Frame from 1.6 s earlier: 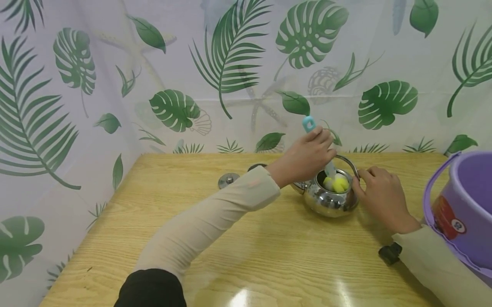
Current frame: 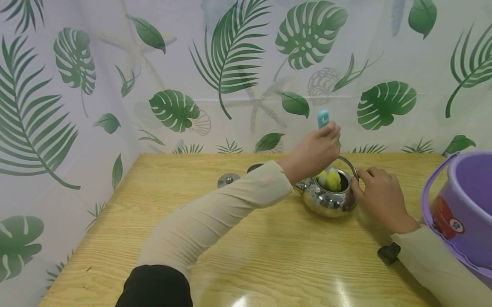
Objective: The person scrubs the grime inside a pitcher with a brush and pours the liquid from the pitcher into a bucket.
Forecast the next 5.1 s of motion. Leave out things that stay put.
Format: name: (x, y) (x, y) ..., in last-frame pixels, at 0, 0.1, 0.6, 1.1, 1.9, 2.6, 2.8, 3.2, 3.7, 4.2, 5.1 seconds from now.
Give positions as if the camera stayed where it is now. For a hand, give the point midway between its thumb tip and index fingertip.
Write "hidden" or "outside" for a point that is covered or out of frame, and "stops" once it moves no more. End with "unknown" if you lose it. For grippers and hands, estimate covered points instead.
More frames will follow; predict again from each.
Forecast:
left hand: (326, 146) (328, 144) (324, 146) (319, 151) (322, 156) (331, 156) (334, 153) (334, 151) (333, 149) (329, 151) (316, 157)

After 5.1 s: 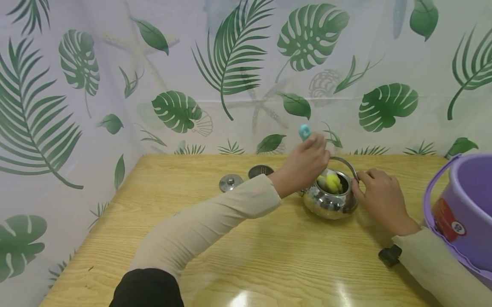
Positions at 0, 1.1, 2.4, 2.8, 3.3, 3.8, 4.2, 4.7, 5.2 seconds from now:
sponge brush with yellow head and light blue handle: (320, 164) (322, 163) (336, 162) (336, 161) (333, 160) (329, 160) (325, 162) (319, 164) (320, 162)
left hand: (317, 158) (320, 160) (337, 154) (339, 154) (337, 153) (330, 154) (324, 158) (315, 162) (318, 158)

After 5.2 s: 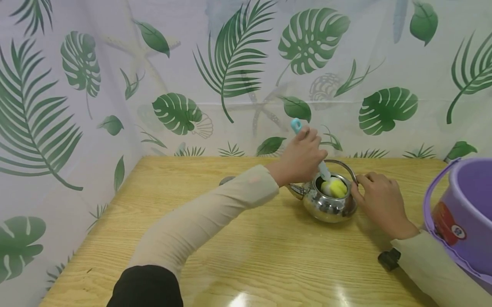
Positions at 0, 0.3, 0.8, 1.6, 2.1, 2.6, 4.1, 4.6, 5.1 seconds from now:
sponge brush with yellow head and light blue handle: (321, 165) (323, 164) (326, 163) (320, 162) (322, 158) (315, 151) (286, 157) (282, 160) (278, 159)
left hand: (318, 161) (320, 160) (322, 156) (319, 158) (320, 151) (313, 146) (283, 154) (277, 160) (275, 159)

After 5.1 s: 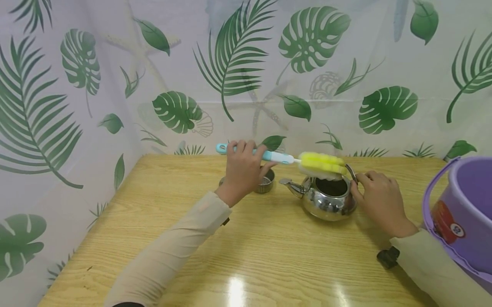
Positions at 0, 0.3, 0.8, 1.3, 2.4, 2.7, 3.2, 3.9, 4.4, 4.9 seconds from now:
sponge brush with yellow head and light blue handle: (278, 158) (274, 157) (257, 156) (233, 154) (188, 165) (180, 168) (170, 174) (163, 179) (165, 182) (165, 185)
left hand: (275, 157) (269, 157) (253, 157) (232, 156) (193, 168) (186, 171) (177, 176) (172, 180) (173, 184) (172, 191)

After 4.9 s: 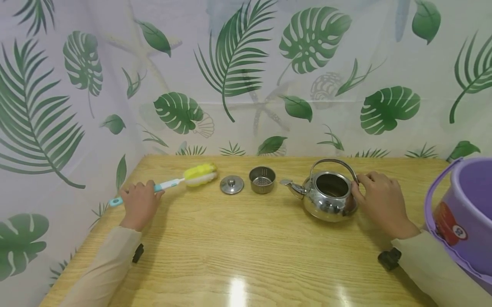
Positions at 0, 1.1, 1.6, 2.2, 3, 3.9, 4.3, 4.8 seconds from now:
sponge brush with yellow head and light blue handle: (166, 185) (171, 197) stops
left hand: (173, 191) (176, 205) (176, 208) (177, 203) (184, 187) (235, 180) (274, 183) (303, 184)

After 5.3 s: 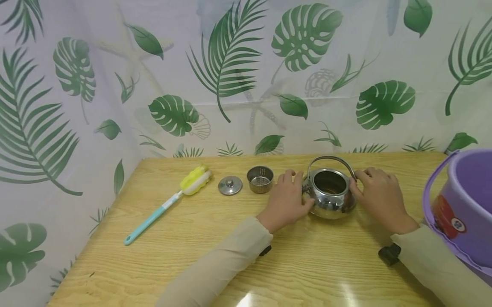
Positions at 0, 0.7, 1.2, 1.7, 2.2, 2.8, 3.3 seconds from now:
left hand: (310, 182) (317, 187) (316, 189) (316, 189) (317, 189) (317, 188) (319, 183)
right hand: (352, 176) (351, 178) (341, 185) (341, 193) (340, 191) (342, 189) (345, 184)

